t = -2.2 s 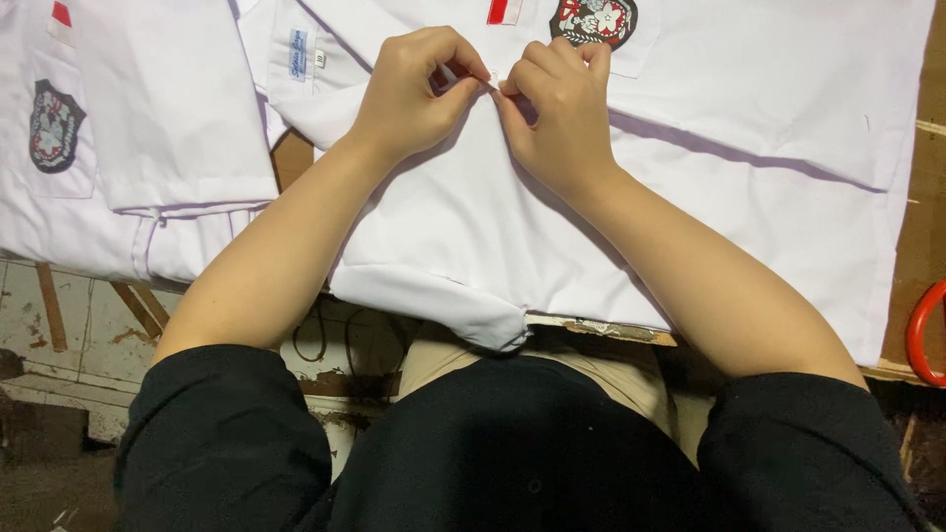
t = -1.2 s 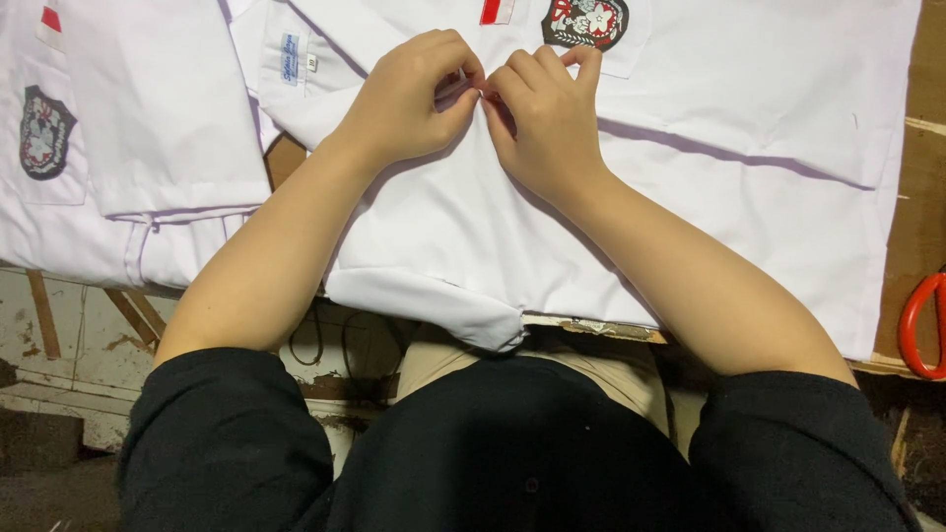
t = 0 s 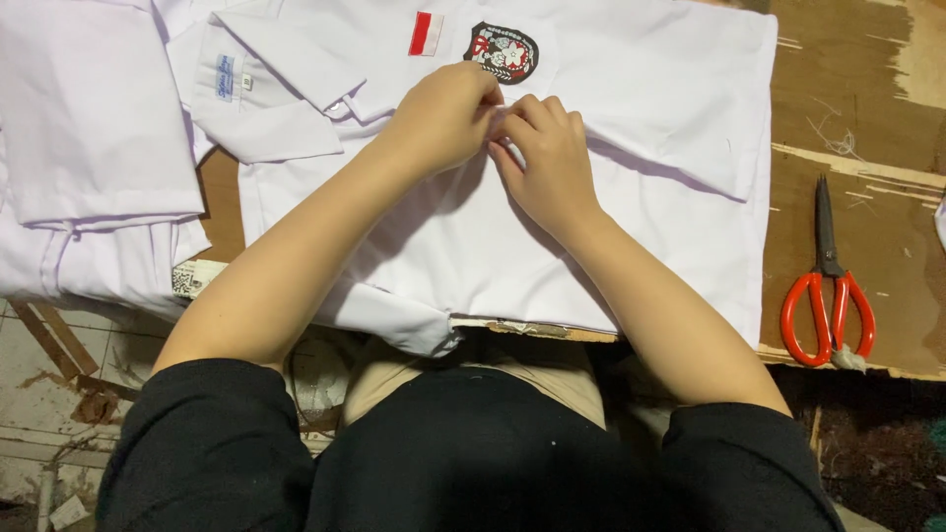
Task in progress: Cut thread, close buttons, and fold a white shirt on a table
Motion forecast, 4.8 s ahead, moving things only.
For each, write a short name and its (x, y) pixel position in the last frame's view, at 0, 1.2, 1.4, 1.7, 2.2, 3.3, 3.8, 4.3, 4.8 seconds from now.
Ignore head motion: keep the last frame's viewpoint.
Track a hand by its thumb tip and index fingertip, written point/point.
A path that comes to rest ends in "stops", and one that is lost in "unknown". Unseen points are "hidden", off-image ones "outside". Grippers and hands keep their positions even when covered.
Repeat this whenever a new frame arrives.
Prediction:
white shirt with chest badge: (503, 133) (506, 136) (507, 137) (500, 135) (500, 138) (492, 143) (492, 144) (497, 144) (481, 145)
left hand: (482, 111)/(480, 128) (495, 115)/(505, 117) (498, 118)/(503, 125) (491, 114)/(499, 124) (495, 118)/(498, 125) (503, 142)/(487, 136) (495, 140)/(488, 145) (486, 137)/(500, 137) (463, 143)/(471, 136)
right hand: (496, 144)/(501, 144) (495, 157)/(507, 150) (490, 153)/(514, 153) (495, 150)/(512, 133) (500, 150)/(508, 148) (499, 138)/(514, 142) (507, 139)/(525, 151) (573, 157)/(619, 106) (757, 182)/(795, 205)

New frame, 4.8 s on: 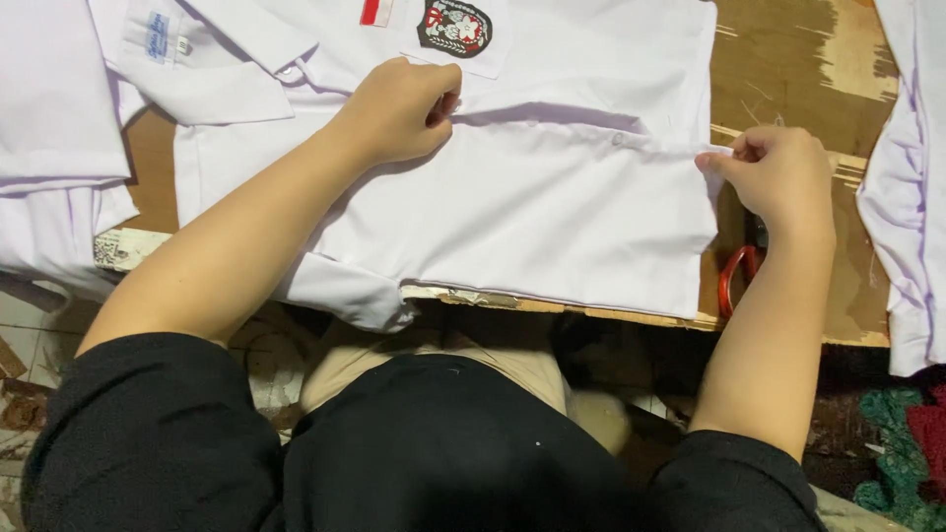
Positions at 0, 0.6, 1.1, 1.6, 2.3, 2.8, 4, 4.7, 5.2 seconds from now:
white shirt with chest badge: (451, 121) (422, 104) (429, 106) (431, 103) (425, 104) (422, 106) (394, 105) (402, 112) (403, 115)
left hand: (433, 118)/(440, 111) (505, 93)/(512, 76) (511, 87)/(515, 79) (516, 82)/(524, 86) (516, 92)/(521, 97) (508, 106)/(505, 107) (552, 86)/(565, 63) (573, 93)/(572, 107) (580, 79)/(576, 94)
right hand: (701, 160)/(734, 180) (519, 114)/(512, 94) (520, 111)/(524, 97) (523, 103)/(528, 105) (517, 93)/(535, 67) (527, 102)/(536, 109) (578, 128)/(595, 109) (581, 124)/(580, 115) (591, 107)/(596, 108)

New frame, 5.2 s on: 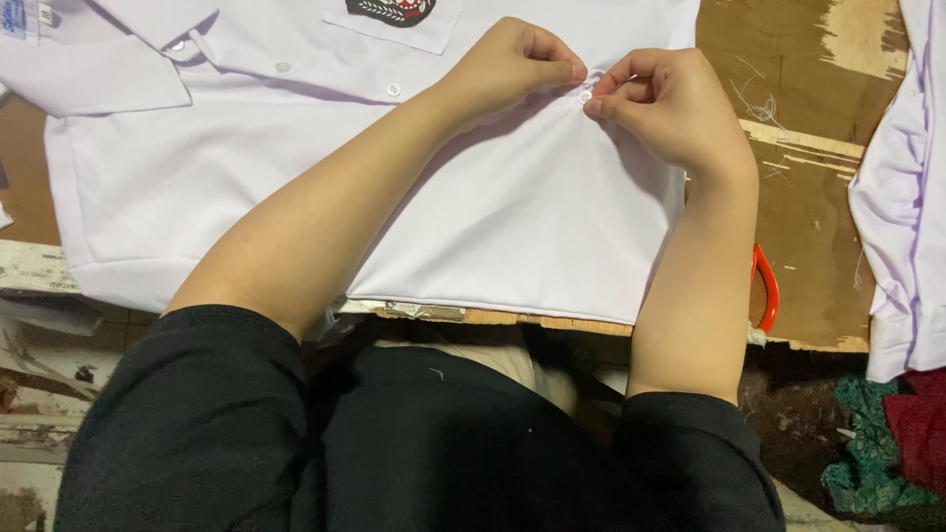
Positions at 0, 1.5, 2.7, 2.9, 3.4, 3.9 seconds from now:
left hand: (583, 74)/(578, 91) (574, 112)/(566, 115) (588, 133)/(604, 96) (570, 123)/(579, 121) (585, 136)/(586, 124) (587, 139)/(592, 139)
right hand: (594, 106)/(600, 106) (584, 110)/(602, 114) (686, 74)/(708, 101) (714, 41)/(718, 77) (685, 95)/(705, 88) (657, 100)/(660, 115)

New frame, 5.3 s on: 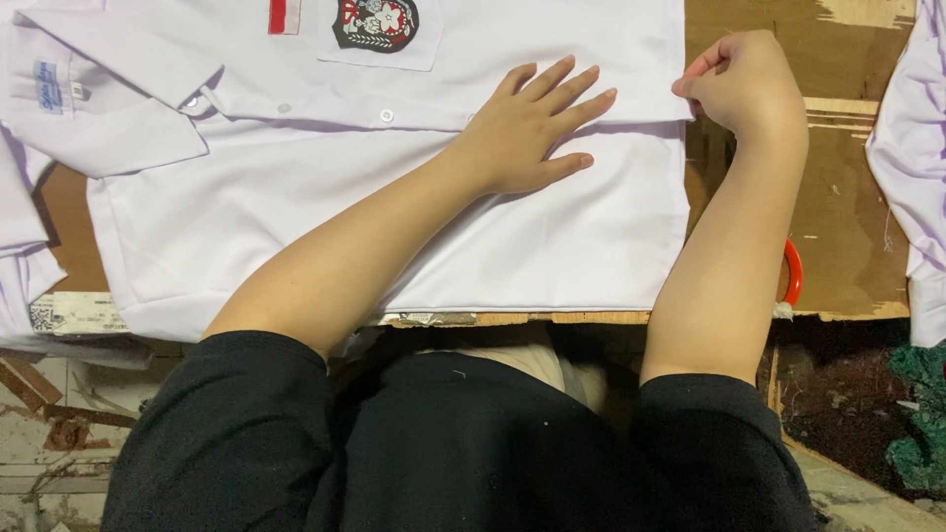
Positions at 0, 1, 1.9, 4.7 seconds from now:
white shirt with chest badge: (392, 129) (478, 159) (466, 186) (460, 132)
red-handled scissors: (792, 263) (792, 263) (786, 220) (776, 305)
left hand: (590, 159)/(611, 96) (183, 171)/(43, 122) (176, 336)/(155, 334) (328, 34)/(297, 28)
right hand: (682, 89)/(690, 90) (728, 155)/(749, 173) (803, 215)/(815, 209) (653, 36)/(689, 2)

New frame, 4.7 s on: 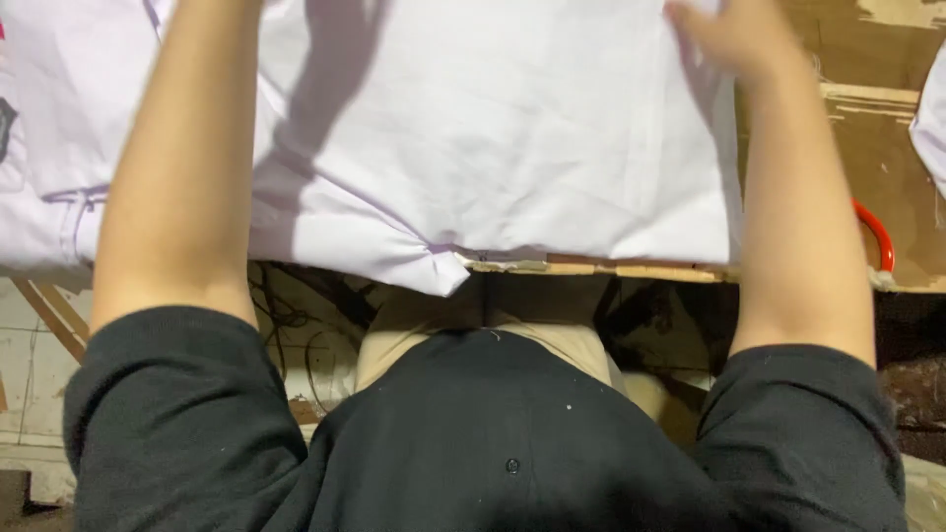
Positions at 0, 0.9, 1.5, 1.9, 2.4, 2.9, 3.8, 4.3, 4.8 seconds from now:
white shirt with chest badge: (495, 103) (510, 101) (511, 110) (519, 121) (518, 136) (527, 131) (514, 121) (523, 107) (512, 99)
left hand: (388, 12)/(362, 10) (302, 196)/(285, 166) (349, 281)/(346, 261) (342, 307)/(314, 327) (401, 312)/(400, 265) (388, 317)/(399, 288) (281, 189)/(263, 225) (272, 196)/(272, 188) (258, 198)/(258, 186)
right hand: (671, 7)/outside (735, 215)/(757, 206) (770, 235)/(771, 236) (796, 224)/(811, 230) (534, 251)/(536, 232) (501, 231)/(505, 233) (774, 218)/(780, 227) (772, 215)/(781, 221) (768, 215)/(774, 222)

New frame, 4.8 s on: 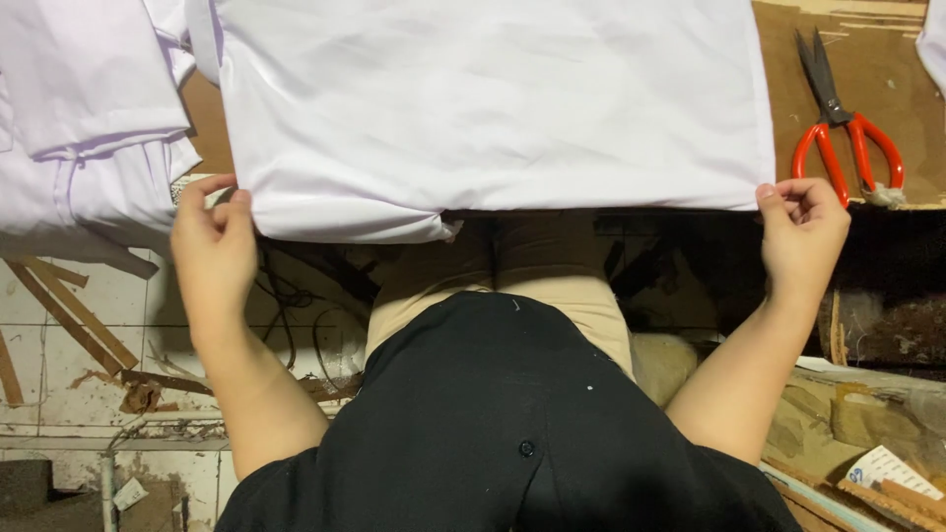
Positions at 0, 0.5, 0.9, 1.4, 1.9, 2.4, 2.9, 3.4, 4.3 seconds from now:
white shirt with chest badge: (495, 81) (486, 65) (485, 28) (502, 106) (490, 113) (496, 114) (491, 101) (477, 62) (482, 87)
left hand: (238, 199)/(237, 186) (210, 194)/(202, 181) (280, 9)/outside outside outside outside outside (255, 223)/(252, 261) (328, 297)/(339, 283)
right hand: (766, 187)/(773, 194) (775, 170)/(785, 165) (813, 51)/(814, 41) outside outside outside outside (751, 177)/(755, 205) (741, 222)/(741, 231)

